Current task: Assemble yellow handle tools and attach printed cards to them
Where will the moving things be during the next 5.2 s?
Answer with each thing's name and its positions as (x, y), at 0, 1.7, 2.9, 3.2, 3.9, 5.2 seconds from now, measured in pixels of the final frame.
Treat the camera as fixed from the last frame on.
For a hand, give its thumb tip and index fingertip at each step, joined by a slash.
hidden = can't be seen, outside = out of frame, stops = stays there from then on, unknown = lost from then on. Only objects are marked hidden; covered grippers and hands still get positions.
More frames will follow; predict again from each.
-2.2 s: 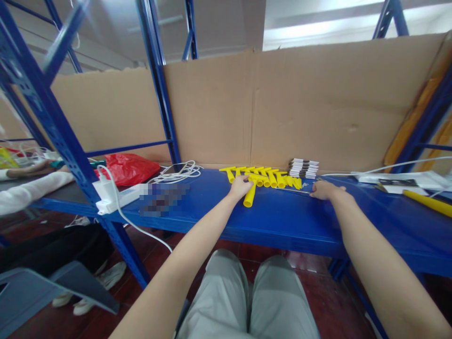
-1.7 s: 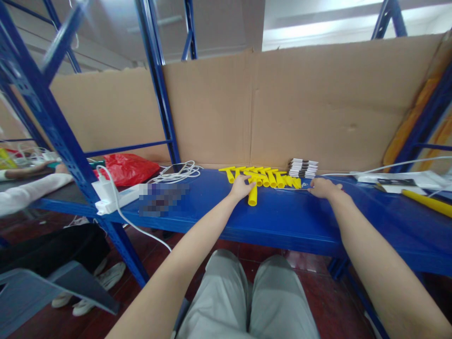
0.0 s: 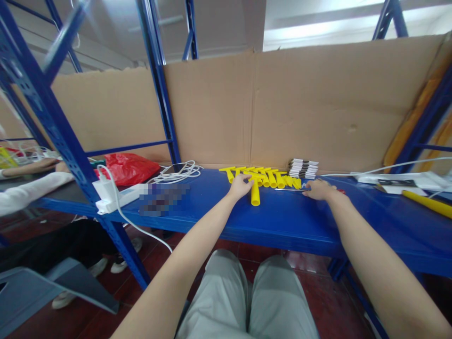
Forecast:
black and white printed card: hidden hidden (314, 151) (319, 154) (304, 155) (293, 153)
left hand: (252, 181)/(252, 177) (253, 180)/(257, 181) stops

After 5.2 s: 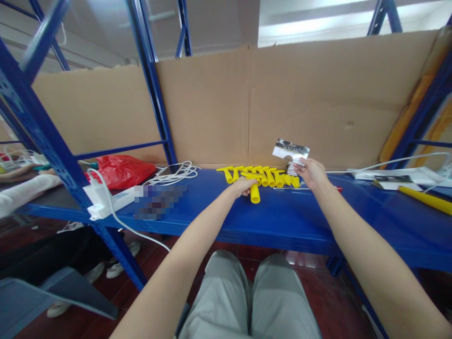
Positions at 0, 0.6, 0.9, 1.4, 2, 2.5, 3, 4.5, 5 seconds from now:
yellow T-shaped scraper handle: (254, 189) (245, 177) (244, 179) (239, 173) (249, 175) (262, 184) (265, 183) (278, 194) (281, 195)
black and white printed card: (291, 152) (272, 165) (267, 173) (266, 175) (259, 174) (256, 175) (258, 173) (261, 173) (263, 177)
left hand: (257, 181)/(256, 183) (243, 169)/(244, 168) (238, 170)/(240, 170) (237, 167)/(238, 166) (242, 169)/(241, 169) (243, 166)/(246, 168) (240, 171)/(234, 162) (258, 176)/(257, 172) (256, 176)/(254, 175)
right hand: (297, 160)/(301, 159) (282, 165)/(284, 165) (276, 171)/(281, 171) (274, 171)/(276, 171) (267, 171)/(271, 172) (265, 173)/(270, 174) (267, 172)/(270, 173) (275, 171)/(276, 170) (269, 177)/(271, 170)

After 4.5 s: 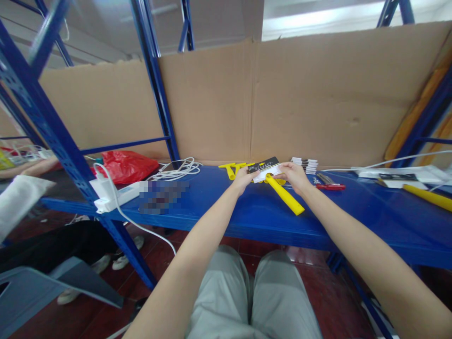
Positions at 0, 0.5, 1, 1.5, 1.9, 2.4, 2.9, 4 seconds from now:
right hand: (277, 168)/(279, 166) (272, 173)/(273, 167) (270, 178)/(269, 169) (270, 178)/(269, 170) (272, 177)/(275, 172) (264, 183)/(268, 176) (268, 187)/(265, 175) (270, 185)/(259, 179)

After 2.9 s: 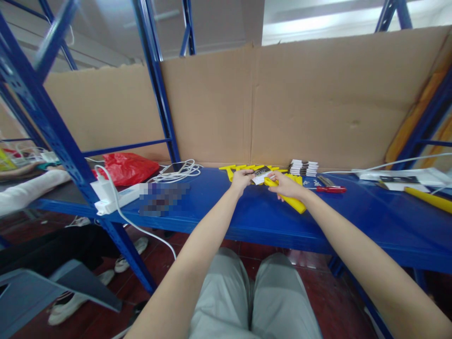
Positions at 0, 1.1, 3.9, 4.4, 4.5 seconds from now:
black and white printed card: (261, 176) (261, 176) hidden (396, 180) (396, 180)

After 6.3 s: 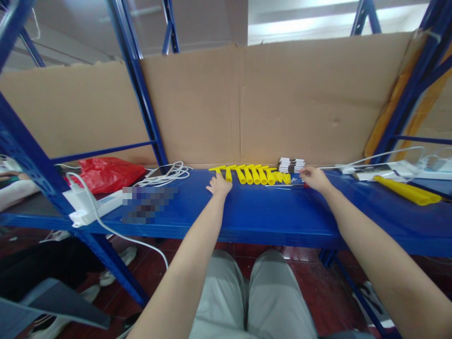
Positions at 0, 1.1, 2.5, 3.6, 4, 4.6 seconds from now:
yellow T-shaped scraper handle: (218, 174) (221, 171) (258, 183) (249, 183) (243, 182) (244, 184)
left hand: (228, 183)/(221, 175) (224, 173)/(221, 168) (260, 185)/(265, 177) (250, 186)/(265, 176) (249, 181)/(258, 172) (252, 182)/(258, 175)
right hand: (301, 175)/(297, 173) (299, 175)/(295, 174) (272, 178)/(275, 178) (276, 177)/(277, 184) (302, 178)/(301, 181) unknown

